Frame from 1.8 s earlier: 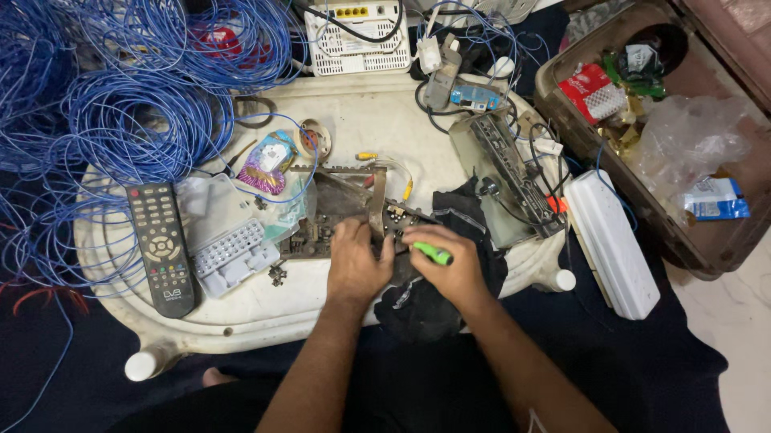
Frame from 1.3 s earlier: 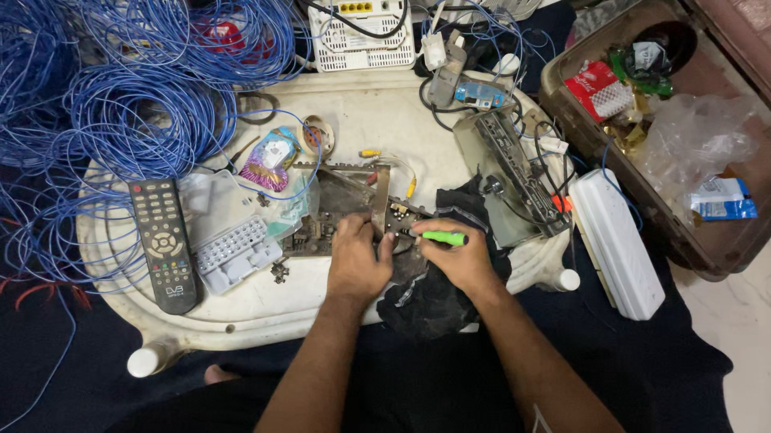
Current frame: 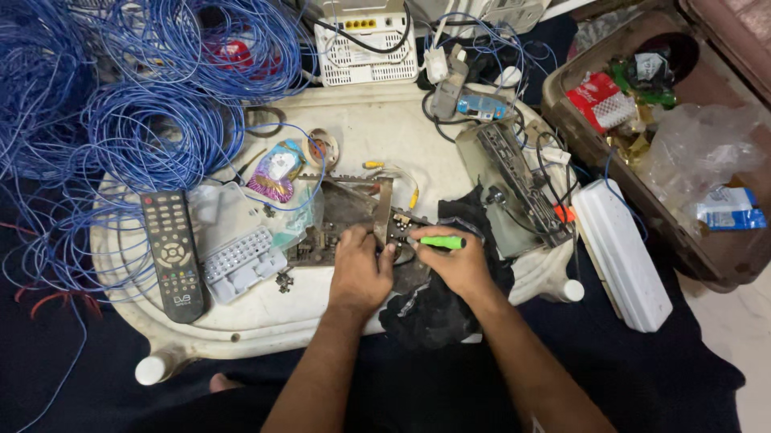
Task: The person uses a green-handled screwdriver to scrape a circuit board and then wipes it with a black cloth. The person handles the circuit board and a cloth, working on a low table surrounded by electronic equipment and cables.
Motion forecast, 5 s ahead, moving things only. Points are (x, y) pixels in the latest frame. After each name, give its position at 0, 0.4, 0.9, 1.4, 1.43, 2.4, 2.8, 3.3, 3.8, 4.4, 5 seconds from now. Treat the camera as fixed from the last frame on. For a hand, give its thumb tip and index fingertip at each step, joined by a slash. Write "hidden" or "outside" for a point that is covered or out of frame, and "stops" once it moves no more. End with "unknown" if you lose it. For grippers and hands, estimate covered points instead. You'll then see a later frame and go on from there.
green-handled screwdriver: (435, 242) (439, 237) (433, 229) (431, 228) (431, 228) (431, 234) (357, 238) (236, 251) (239, 266) (234, 274) (234, 274)
black cloth: (438, 291) (438, 291) (438, 291) (438, 291) (438, 291) (438, 291) (438, 291) (471, 286) (483, 263) (446, 260) (478, 250)
dusty metal chassis with circuit board: (359, 216) (359, 216) (358, 217) (358, 218) (358, 218) (361, 219) (368, 227) (360, 242) (392, 241) stops
left hand: (390, 247)/(379, 241) (393, 255)/(381, 244) (393, 255)/(380, 242) (391, 254)/(380, 245) (391, 255)/(381, 244) (385, 263)/(382, 223) (321, 264)/(331, 244) (200, 269)/(199, 265) (218, 283)/(202, 271) (360, 277)/(337, 233) (340, 287)/(332, 249)
right hand: (419, 248)/(416, 234) (418, 247)/(417, 234) (415, 242)/(416, 228) (415, 240)/(414, 229) (414, 240)/(414, 229) (407, 248)/(414, 228) (380, 280)/(379, 252) (378, 289)/(373, 269) (400, 298)/(428, 271) (398, 253)/(394, 239) (427, 260)/(422, 251)

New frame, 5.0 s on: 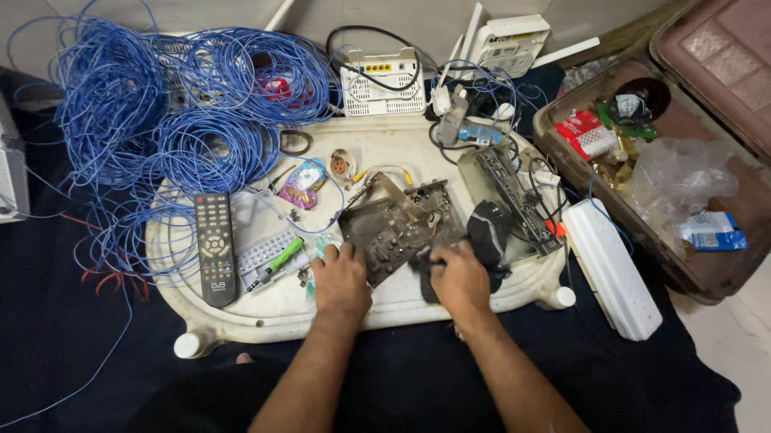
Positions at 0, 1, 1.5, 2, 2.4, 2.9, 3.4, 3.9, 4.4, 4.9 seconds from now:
black cloth: (476, 247) (473, 247) (473, 240) (464, 240) (466, 240) (432, 260) (449, 244) (478, 247) (492, 249) (451, 257)
small green circuit board: (385, 250) (391, 254) (396, 256) (398, 265) (396, 264) (386, 266) (384, 268) (401, 253) (416, 270) (413, 275)
left hand: (362, 287)/(356, 254) (377, 279)/(380, 238) (397, 274)/(380, 256) (376, 247)/(394, 267) (385, 259)/(388, 261) (376, 259)/(370, 261) (382, 263)/(379, 257) (373, 259)/(369, 235) (398, 279)/(391, 244) (420, 289)/(411, 260)
right hand: (438, 265)/(434, 257) (429, 269)/(432, 257) (453, 252)/(451, 248) (419, 250)/(432, 239) (437, 243)/(442, 231) (423, 245)/(426, 239) (400, 272)/(392, 253) (519, 233)/(519, 224) (562, 236)/(549, 227) (441, 275)/(457, 246)

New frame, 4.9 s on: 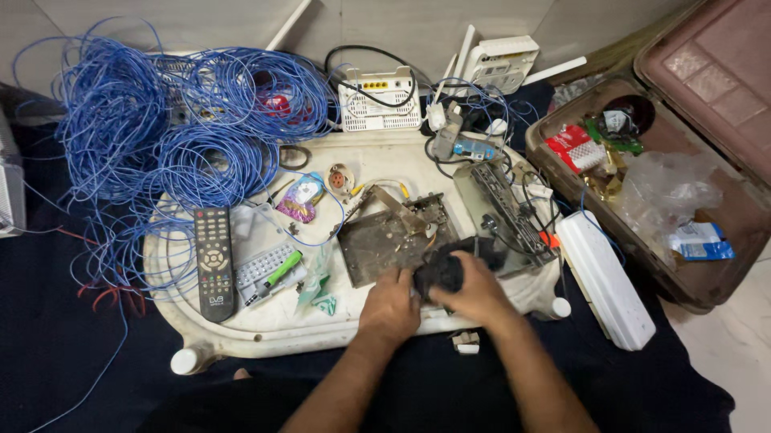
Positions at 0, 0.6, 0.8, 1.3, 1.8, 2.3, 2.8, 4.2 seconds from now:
black cloth: (448, 267) (481, 251) (422, 275) (459, 256) (452, 248) (458, 247) (426, 258) (482, 243)
small green circuit board: (411, 286) (408, 290) (400, 290) (393, 246) (386, 233) stops
dusty metal chassis with circuit board: (395, 236) (395, 236) (395, 236) (414, 240) (411, 231) (409, 234) (409, 230) (416, 233)
left hand: (418, 300)/(410, 271) (402, 299)/(392, 263) (399, 291)/(393, 262) (385, 253)/(391, 239) (398, 260)/(379, 227) stops
right hand: (439, 286)/(454, 257) (483, 254)/(503, 231) (447, 289)/(441, 255) (449, 262)/(473, 253) (435, 275)/(437, 252) (450, 270)/(450, 247) (433, 280)/(431, 252) (476, 255)/(490, 229)

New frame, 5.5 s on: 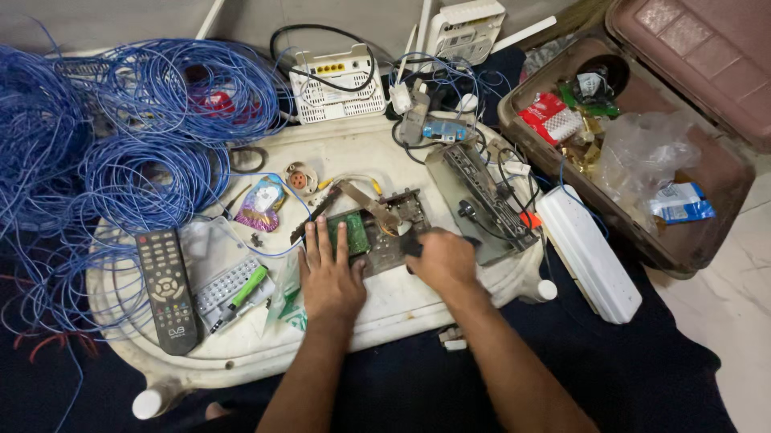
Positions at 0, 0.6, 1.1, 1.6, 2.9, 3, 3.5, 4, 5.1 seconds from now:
black cloth: (416, 244) (432, 278) (454, 257) (429, 227) (419, 232) (420, 276) (397, 236) (410, 240) (420, 223)
small green circuit board: (348, 235) (350, 234) (351, 234) (351, 234) (351, 240) (351, 244) (320, 245) stops
dusty metal chassis with circuit board: (376, 232) (378, 232) (376, 230) (375, 231) (371, 242) (372, 247) (362, 248) stops
left hand: (362, 259)/(339, 220) (363, 260)/(341, 221) (362, 260)/(340, 221) (363, 259)/(339, 221) (346, 262)/(330, 213) (341, 264)/(332, 215) (390, 277)/(393, 247) (374, 278)/(377, 261) (374, 281)/(372, 276)
right hand: (413, 253)/(422, 240) (427, 273)/(433, 256) (410, 260)/(410, 238) (409, 244)/(429, 212) (419, 250)/(425, 240) (420, 274)/(427, 269) (423, 249)/(412, 216) (403, 270)/(399, 251) (424, 242)/(421, 217)

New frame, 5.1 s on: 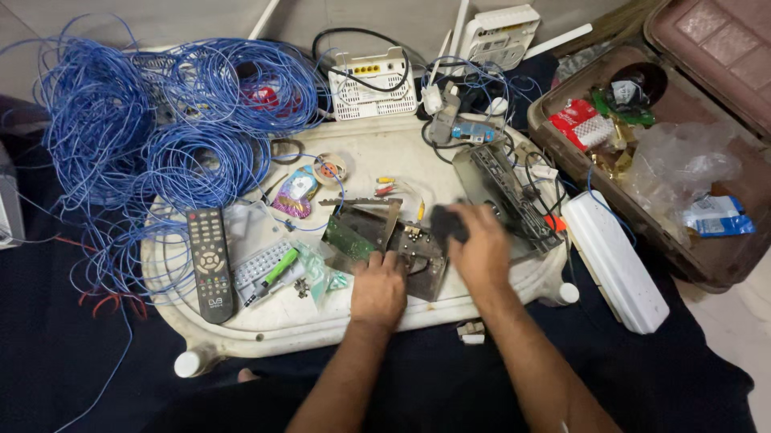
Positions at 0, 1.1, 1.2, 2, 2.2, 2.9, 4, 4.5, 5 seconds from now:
black cloth: (446, 225) (454, 238) (469, 240) (427, 241) (451, 235) (435, 282) (422, 278) (458, 277) (454, 278)
dusty metal chassis with circuit board: (385, 247) (383, 247) (383, 246) (378, 246) (402, 225) (396, 221) (421, 229) (424, 222) (421, 219)
left hand: (398, 278)/(397, 274) (395, 277)/(395, 268) (395, 277)/(395, 268) (396, 275)/(400, 254) (390, 275)/(384, 262) (412, 292)/(396, 248) (401, 277)/(391, 260) (412, 273)/(396, 253) (416, 283)/(390, 249)
right hand: (449, 244)/(447, 219) (422, 265)/(410, 249) (432, 264)/(428, 252) (433, 245)/(435, 226) (453, 238)/(463, 228) (435, 275)/(438, 247) (426, 287)/(437, 282) (466, 242)/(481, 241) (451, 249)/(450, 239)

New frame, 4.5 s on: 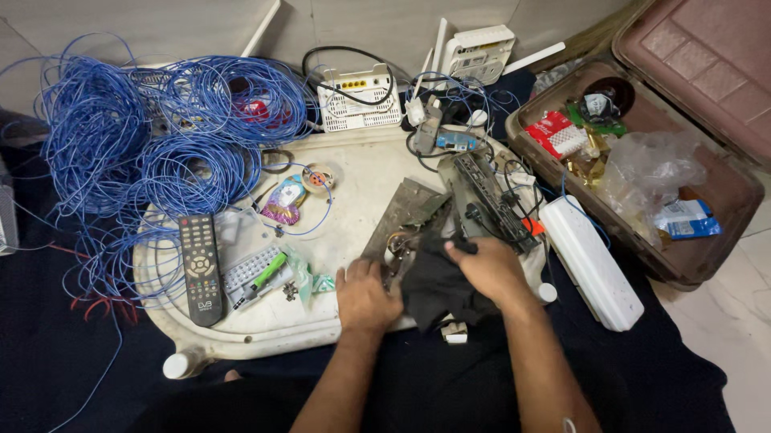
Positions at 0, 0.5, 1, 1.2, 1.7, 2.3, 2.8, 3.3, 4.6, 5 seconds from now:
black cloth: (438, 284) (432, 283) (458, 249) (460, 248) (423, 234) (430, 220) (453, 224) (444, 220) (426, 227) (404, 233)
dusty metal chassis with circuit board: (406, 231) (403, 229) (399, 238) (398, 236) (391, 234) (391, 232) (393, 231) (398, 230) (392, 272) (391, 261)
left hand: (395, 280)/(380, 262) (400, 291)/(374, 258) (417, 301)/(379, 266) (416, 295)/(377, 262) (361, 260)/(343, 241) (380, 268)/(363, 238) (378, 271)/(367, 241) (378, 268)/(366, 240) (362, 256)/(352, 255) (360, 269)/(333, 235)
right hand: (444, 248)/(461, 249) (428, 255)/(430, 246) (479, 214)/(482, 213) (489, 214)/(495, 211) (454, 244)/(447, 221) (399, 248)/(415, 213) (405, 237)/(409, 224) (444, 213)/(450, 203) (397, 237)/(408, 229) (369, 266)/(376, 244)

